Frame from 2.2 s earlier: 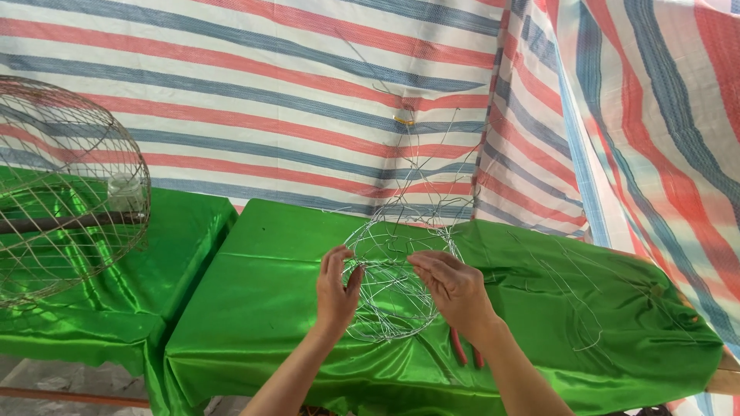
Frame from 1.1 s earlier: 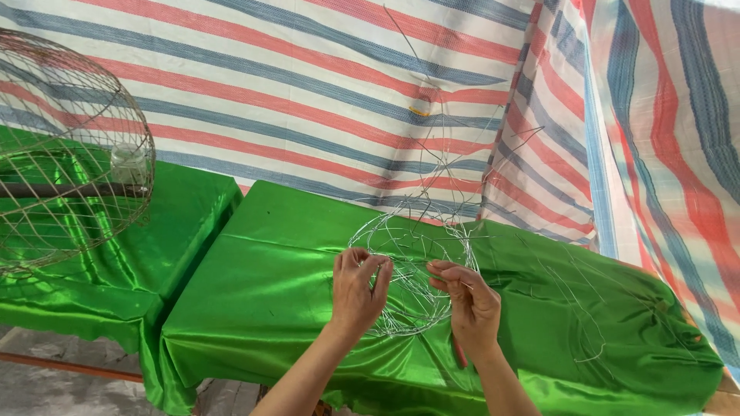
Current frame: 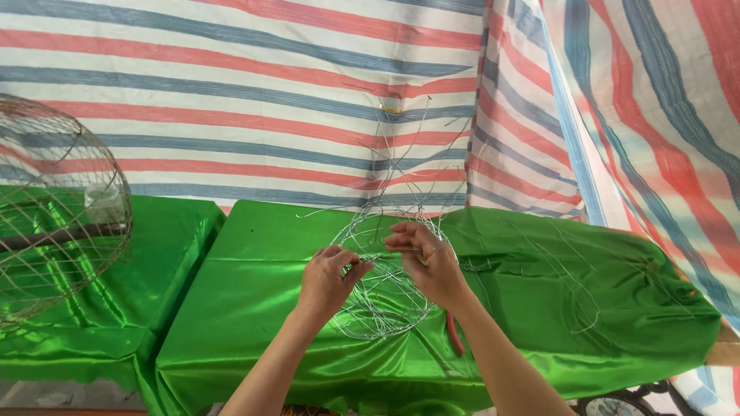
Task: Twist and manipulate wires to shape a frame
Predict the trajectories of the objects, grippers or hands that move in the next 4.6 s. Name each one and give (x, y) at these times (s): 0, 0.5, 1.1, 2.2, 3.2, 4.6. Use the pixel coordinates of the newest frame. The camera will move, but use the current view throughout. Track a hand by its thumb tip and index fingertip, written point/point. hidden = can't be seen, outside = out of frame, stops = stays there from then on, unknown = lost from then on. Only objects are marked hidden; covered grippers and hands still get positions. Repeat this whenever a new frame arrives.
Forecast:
left hand: (368, 264)/(359, 266) (364, 257)/(353, 260) (394, 312)/(381, 296) (372, 299)/(373, 294) (373, 286)/(369, 280) (371, 251)/(375, 249)
right hand: (403, 252)/(394, 231) (404, 247)/(405, 258) (411, 243)/(402, 233) (397, 271)/(389, 260) (392, 253)/(374, 233) (415, 284)/(412, 268)

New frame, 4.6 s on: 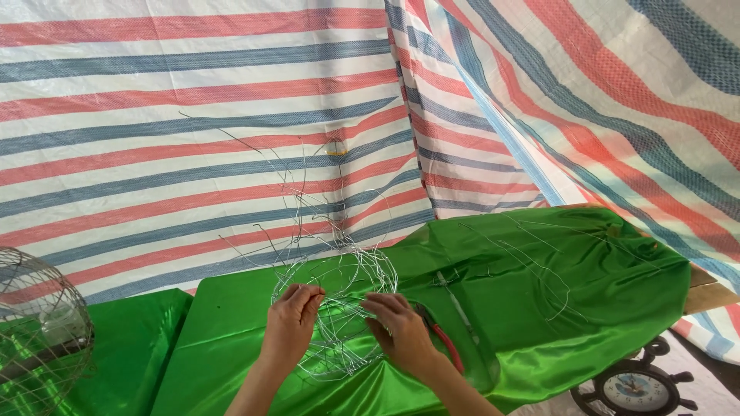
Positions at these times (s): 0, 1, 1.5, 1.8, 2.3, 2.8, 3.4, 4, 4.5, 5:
silver wire frame: (335, 291) (332, 287) (329, 285) (320, 290) (317, 305) (315, 316) (316, 315) (319, 312) (317, 310) (312, 308)
left hand: (319, 299)/(323, 295) (332, 298)/(335, 296) (310, 295)/(318, 293) (269, 308)/(281, 303) (248, 299)/(260, 296) (213, 346)/(206, 337) (282, 354)/(283, 337) (331, 361)/(323, 343) (297, 322)/(295, 323) (282, 345)/(285, 339)
right hand: (370, 318)/(361, 304) (386, 261)/(381, 262) (370, 261)/(364, 251) (381, 259)/(378, 253) (384, 268)/(372, 268) (418, 323)/(414, 316) (353, 330)/(352, 311) (365, 321)/(368, 312) (340, 312)/(341, 304) (336, 299)/(338, 297)

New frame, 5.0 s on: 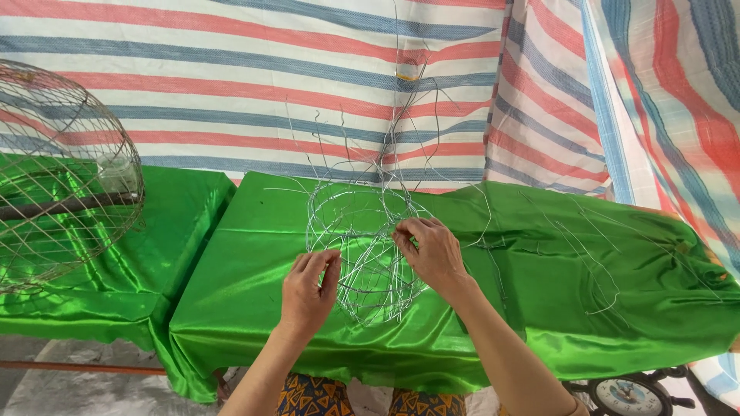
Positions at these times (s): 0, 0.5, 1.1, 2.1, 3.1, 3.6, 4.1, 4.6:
silver wire frame: (370, 235) (377, 229) (381, 227) (384, 227) (378, 233) stops
left hand: (335, 260)/(340, 256) (341, 241)/(346, 238) (365, 265)/(368, 259) (396, 215)/(390, 229) (373, 223)/(373, 233) (373, 214)/(371, 231) (371, 219)/(365, 231) (372, 220)/(364, 235)
right hand: (396, 232)/(398, 231) (415, 213)/(412, 222) (424, 203)/(419, 208) (404, 210)/(402, 211) (402, 225)/(387, 212) (382, 215)/(384, 222) (383, 215)/(380, 227) (383, 224)/(386, 226)

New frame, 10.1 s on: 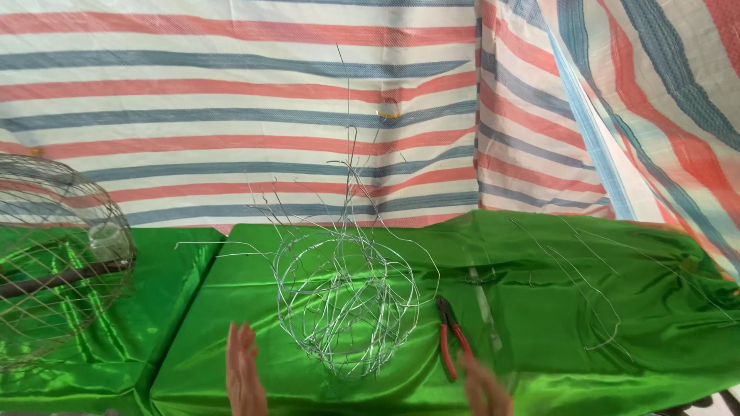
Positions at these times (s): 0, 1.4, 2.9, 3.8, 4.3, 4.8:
silver wire frame: (347, 283) (360, 297) (401, 213) (355, 289) (333, 304) (335, 321)
left hand: (245, 354)/(232, 325) (300, 323)/(289, 289) (305, 260)/(314, 240) (258, 350)/(273, 323) (271, 370)/(278, 346) (280, 321)/(272, 281)

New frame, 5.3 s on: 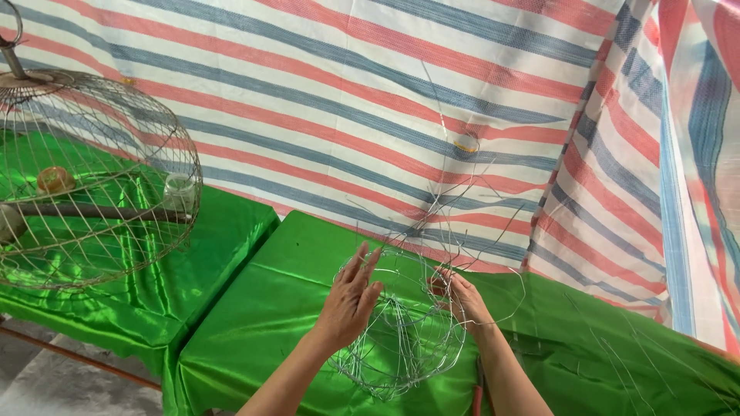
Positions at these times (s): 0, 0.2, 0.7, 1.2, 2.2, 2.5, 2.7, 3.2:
silver wire frame: (400, 303) (407, 309) (432, 334) (432, 334) (455, 319) (443, 319) (434, 317) (431, 321)
left hand: (378, 283)/(377, 248) (355, 281)/(351, 245) (310, 352)/(292, 321) (357, 388)/(341, 354) (379, 332)/(368, 296) (364, 322)/(351, 290) (360, 319)/(351, 285) (338, 325)/(336, 304)
right hand: (449, 274)/(435, 269) (467, 282)/(455, 276) (495, 396)/(493, 380) (480, 375)/(492, 351) (465, 355)/(464, 338) (445, 349)/(446, 327) (465, 358)/(466, 341) (460, 365)/(461, 351)

